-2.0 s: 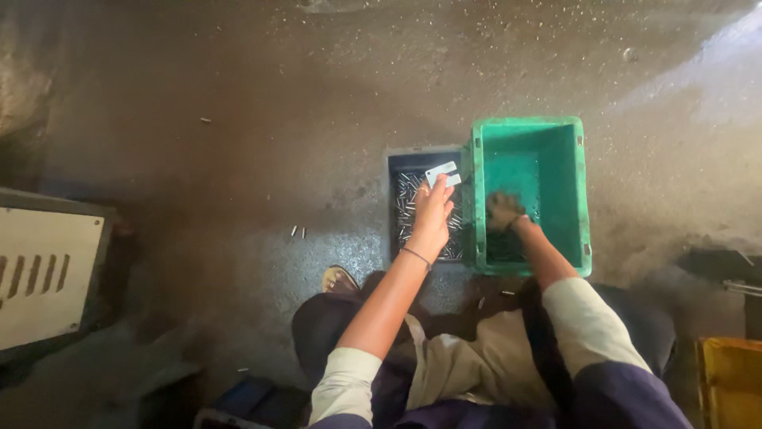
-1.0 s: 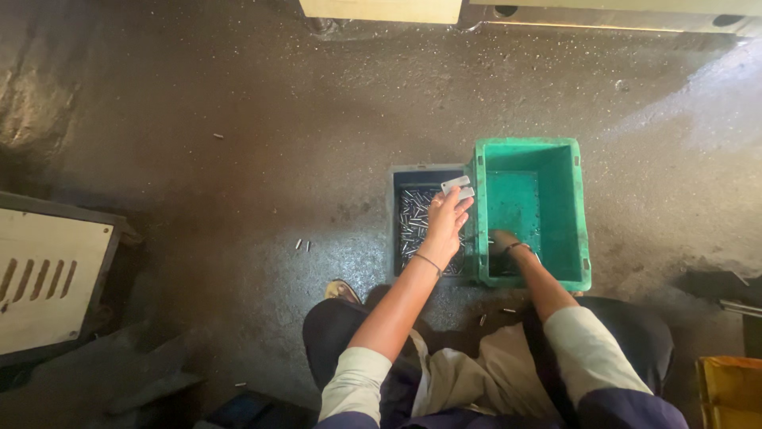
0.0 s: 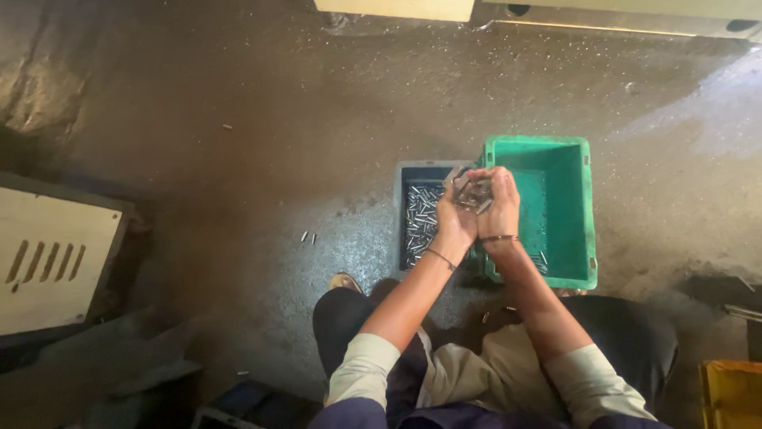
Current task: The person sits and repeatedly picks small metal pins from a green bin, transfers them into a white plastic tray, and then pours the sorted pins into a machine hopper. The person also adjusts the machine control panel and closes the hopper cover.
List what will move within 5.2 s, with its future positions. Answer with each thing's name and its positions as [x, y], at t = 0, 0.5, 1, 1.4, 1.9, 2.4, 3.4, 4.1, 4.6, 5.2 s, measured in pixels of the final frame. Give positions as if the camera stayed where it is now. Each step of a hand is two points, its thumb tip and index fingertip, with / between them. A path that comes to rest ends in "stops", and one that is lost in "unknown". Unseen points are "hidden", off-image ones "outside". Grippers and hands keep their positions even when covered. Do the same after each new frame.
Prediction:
slotted metal gauge plate: [457, 175] [461, 172] [463, 182] [459, 184] [458, 189] [456, 188] [434, 182] [452, 186] stops
handful of small metal pins: [475, 194] [467, 198] [475, 198] [470, 195] [466, 202] [464, 201] [446, 201] [457, 203] [454, 197] [456, 204]
left hand: [448, 180]/[466, 173] [454, 181]/[468, 180] [452, 175]/[462, 187] [447, 172]/[467, 184] [440, 172]/[465, 187] [439, 168]/[464, 188] [415, 158]/[432, 177] [435, 167]/[459, 187] [425, 169]/[457, 177] [433, 168]/[471, 175]
right hand: [502, 173]/[490, 175] [499, 162]/[480, 163] [491, 182]/[489, 160] [483, 187]/[478, 171] [477, 195]/[475, 183] [473, 193]/[469, 183] [465, 204]/[459, 199] [473, 191]/[470, 188] [482, 176]/[475, 181] [466, 199]/[465, 191]

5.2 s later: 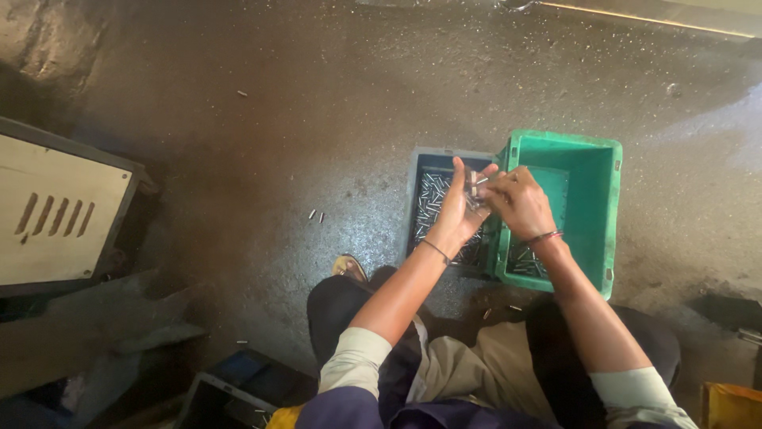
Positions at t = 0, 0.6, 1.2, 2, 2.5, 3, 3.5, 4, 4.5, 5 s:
handful of small metal pins: [475, 199] [479, 198] [472, 185] [487, 192] [484, 190] [486, 195] [483, 190] [485, 187] [484, 195] [482, 196]
left hand: [455, 159]/[494, 170] [459, 166]/[493, 175] [444, 155]/[482, 160] [453, 160]/[488, 171] [454, 157]/[495, 166] [461, 155]/[497, 168] [460, 157]/[501, 160] [451, 158]/[471, 181] [459, 155]/[503, 163] [455, 158]/[494, 163]
right hand: [486, 195]/[486, 186] [494, 185]/[487, 176] [478, 201]/[492, 191] [520, 165]/[502, 179] [496, 180]/[491, 175] [488, 183]/[483, 180] [488, 185]/[502, 175] [504, 175]/[496, 165] [489, 184]/[482, 182] [490, 178]/[478, 185]

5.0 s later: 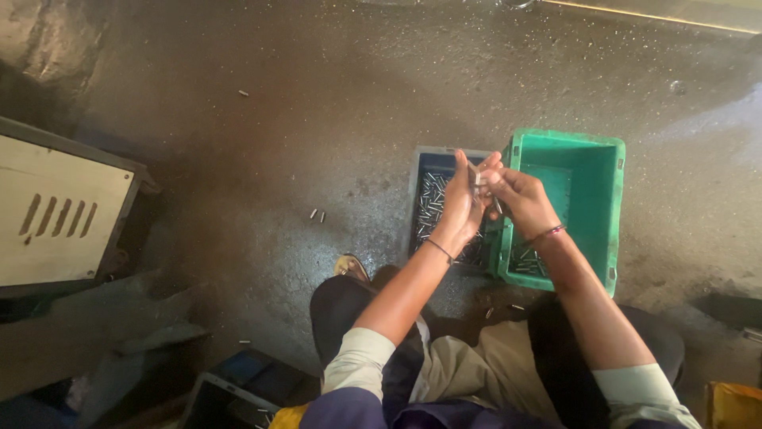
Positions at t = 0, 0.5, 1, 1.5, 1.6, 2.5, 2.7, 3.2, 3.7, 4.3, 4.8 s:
left hand: [456, 158]/[496, 162] [453, 151]/[482, 168] [455, 152]/[496, 160] [459, 158]/[497, 163] [457, 154]/[496, 160] [459, 156]/[499, 159] [455, 155]/[494, 161] [461, 159]/[497, 165] [464, 157]/[499, 160] [469, 157]/[498, 169] [462, 171]/[467, 170]
right hand: [492, 177]/[480, 184] [485, 183]/[497, 166] [493, 184]/[489, 175] [490, 185]/[487, 175] [491, 184]/[486, 177] [485, 196]/[490, 182] [496, 182]/[485, 174] [491, 177]/[485, 174] [480, 198]/[485, 176] [495, 180]/[489, 173] [522, 178]/[522, 171]

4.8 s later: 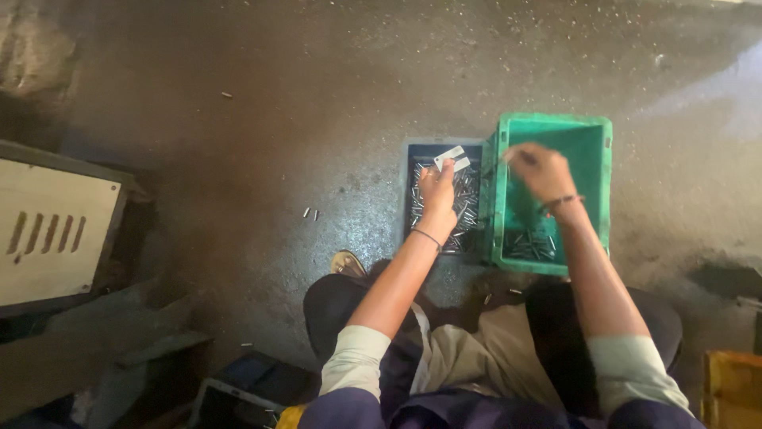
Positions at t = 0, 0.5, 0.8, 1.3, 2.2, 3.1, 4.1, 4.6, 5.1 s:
slotted metal gauge plate: [451, 160] [465, 164] [475, 161] [471, 159] [472, 157] [474, 155] [476, 155] [472, 158] [473, 164]
handful of small metal pins: hidden hidden hidden hidden [525, 217] [537, 167] [553, 153] [477, 185] [476, 191]
left hand: [450, 161]/[454, 159] [464, 169]/[466, 168] [474, 165]/[476, 163] [470, 163]/[471, 162] [471, 163]/[472, 161] [471, 160]/[475, 156] [469, 164]/[477, 159] [467, 167]/[475, 163] [464, 168]/[473, 166]
right hand: [510, 164]/[509, 157] [502, 182]/[502, 168] [495, 229]/[492, 221] [527, 236]/[522, 223] [522, 227]/[518, 221] [531, 173]/[531, 169] [572, 132]/[558, 137] [530, 146]/[516, 155] [512, 213]/[516, 191]

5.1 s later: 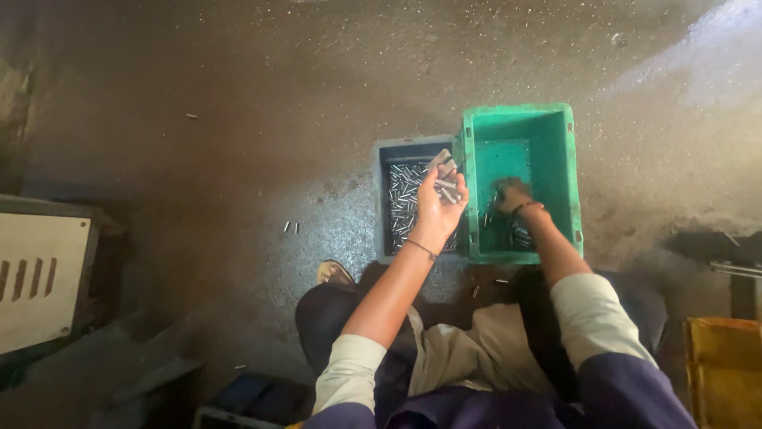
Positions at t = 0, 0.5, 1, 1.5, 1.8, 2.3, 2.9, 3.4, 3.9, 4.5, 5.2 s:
handful of small metal pins: hidden hidden hidden [516, 197] [516, 197] [509, 197] [510, 196] [506, 190] [519, 164] [447, 183] [451, 187]
right hand: [489, 206]/[491, 183] [516, 238]/[507, 232] [529, 248]/[531, 247] [520, 227]/[514, 224] [522, 227]/[514, 223] [508, 198]/[506, 186] [495, 209]/[496, 190] [505, 175]/[503, 173] [535, 142]/[525, 147] [459, 160]/[446, 174] [499, 207]/[519, 197]

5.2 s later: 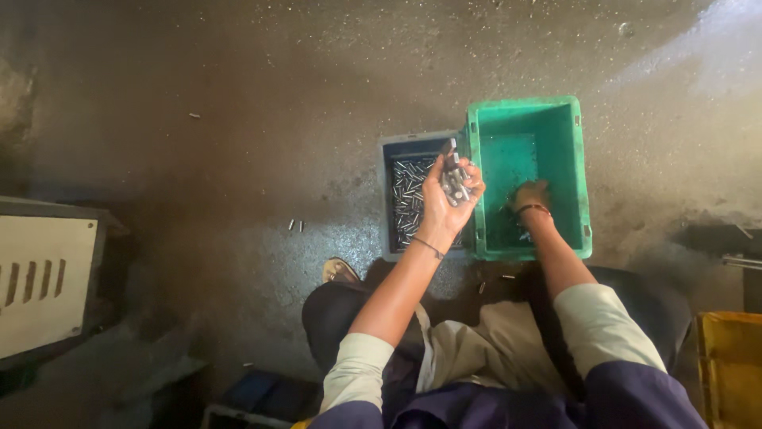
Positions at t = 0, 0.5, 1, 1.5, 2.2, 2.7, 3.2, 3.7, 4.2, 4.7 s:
slotted metal gauge plate: [450, 153] [465, 156] [461, 152] [459, 152] [459, 154] [458, 156] [439, 154] [441, 157] [404, 151] [428, 156]
handful of small metal pins: [455, 187] [464, 190] [461, 187] [460, 186] [460, 188] [459, 190] [441, 186] [442, 190] [414, 182] [433, 188]
handful of small metal pins: [455, 182] [465, 184] [463, 181] [461, 180] [461, 182] [460, 185] [441, 181] [443, 185] [414, 177] [434, 183]
handful of small metal pins: hidden [509, 200] [522, 188] [509, 202] [501, 173] [497, 185] [487, 150] [474, 153] [466, 158] [467, 168]
left hand: [442, 154]/[455, 160] [455, 153]/[465, 160] [451, 153]/[462, 157] [449, 154]/[460, 157] [449, 152]/[461, 157] [447, 155]/[462, 160] [423, 152]/[442, 157] [426, 154]/[453, 157] [389, 152]/[408, 154] [413, 157]/[431, 164]
right hand: [504, 201]/[524, 191] [502, 197]/[502, 192] [508, 189]/[510, 182] [510, 192]/[512, 191] [497, 152]/[489, 161] [479, 165]/[476, 177] [466, 152]/[467, 151] [453, 156]/[449, 154] [463, 160]/[449, 144] [468, 147]/[450, 155]

